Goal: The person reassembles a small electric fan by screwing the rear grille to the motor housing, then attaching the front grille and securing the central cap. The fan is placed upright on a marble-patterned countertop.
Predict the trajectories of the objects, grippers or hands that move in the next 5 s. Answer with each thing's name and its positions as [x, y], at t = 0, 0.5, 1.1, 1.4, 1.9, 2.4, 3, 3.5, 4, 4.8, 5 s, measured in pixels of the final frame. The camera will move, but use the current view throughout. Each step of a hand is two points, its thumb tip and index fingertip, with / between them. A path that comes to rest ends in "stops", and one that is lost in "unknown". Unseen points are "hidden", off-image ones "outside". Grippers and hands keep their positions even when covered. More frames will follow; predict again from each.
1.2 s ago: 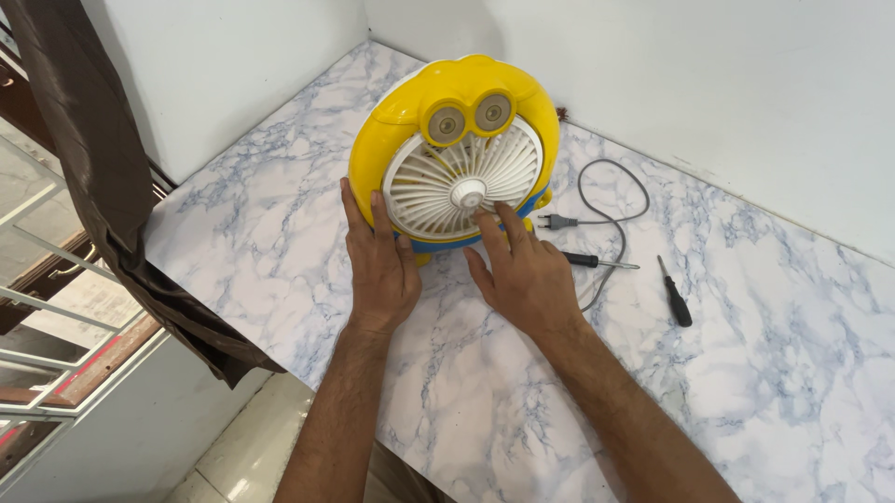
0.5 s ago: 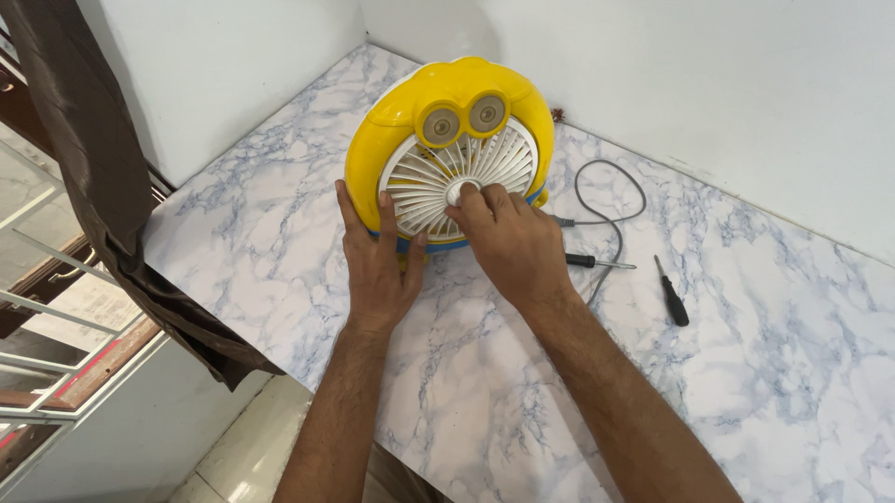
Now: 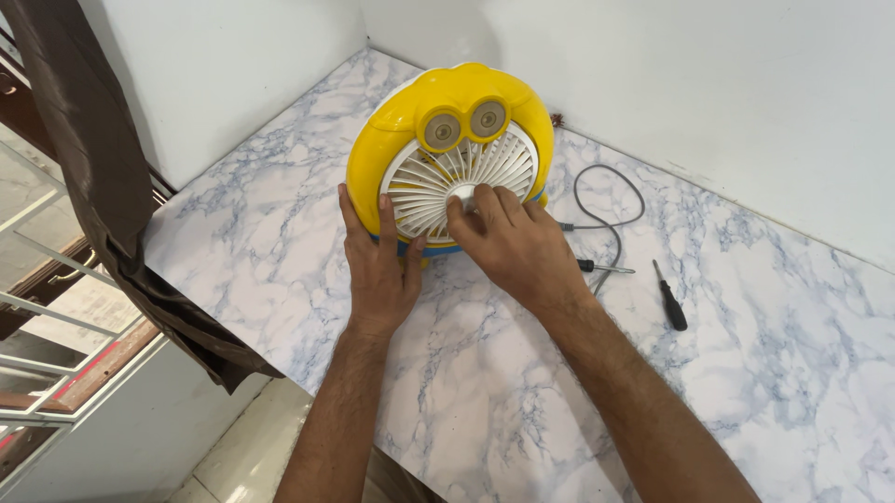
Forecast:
screwdriver with contoured black handle: [670, 299] [670, 299] [670, 299] [670, 299] hidden hidden [582, 281] [499, 276] [486, 275] [494, 279] [494, 279]
left hand: [418, 239]/[382, 196] [417, 238]/[381, 196] [421, 245]/[354, 196] [436, 252]/[353, 197] [425, 240]/[356, 199] [438, 267]/[444, 241] [505, 287]/[507, 258] [465, 284]/[470, 274] [461, 287]/[460, 279] [467, 287]/[468, 273] [472, 286]/[476, 272]
right hand: [478, 221]/[463, 202] [472, 232]/[452, 203] [477, 231]/[492, 179] [474, 242]/[489, 204] [603, 256]/[620, 231] [660, 295]/[664, 278] [565, 284]/[563, 233] [505, 287]/[499, 254] [515, 282]/[500, 262] [584, 275]/[577, 255] [582, 267]/[577, 249]

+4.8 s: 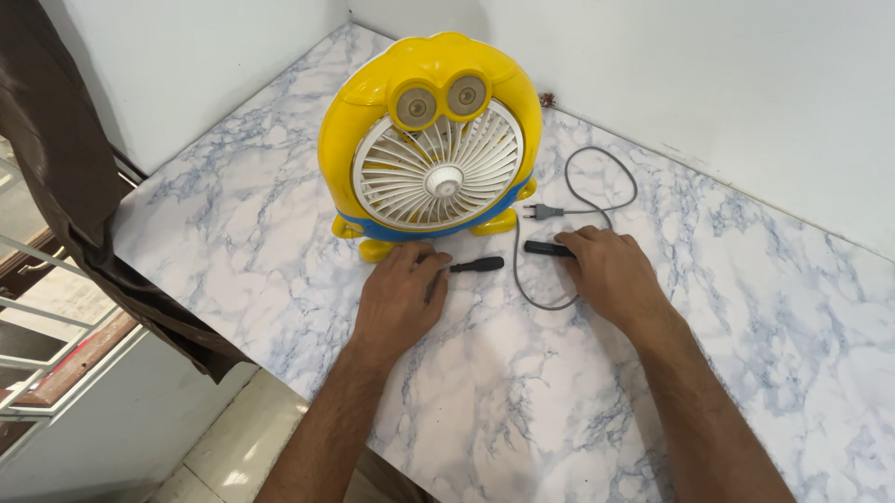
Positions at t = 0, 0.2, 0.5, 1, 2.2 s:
screwdriver with straight black handle: [562, 250] [565, 249] [548, 265] [498, 306] [464, 343]
left hand: [445, 275]/[446, 260] [450, 275]/[454, 259] [454, 274]/[460, 258] [450, 308]/[458, 271] [433, 325]/[428, 313]
right hand: [569, 262]/[562, 241] [565, 254]/[561, 236] [543, 271]/[538, 248] [502, 319]/[488, 301] [503, 326]/[489, 296]

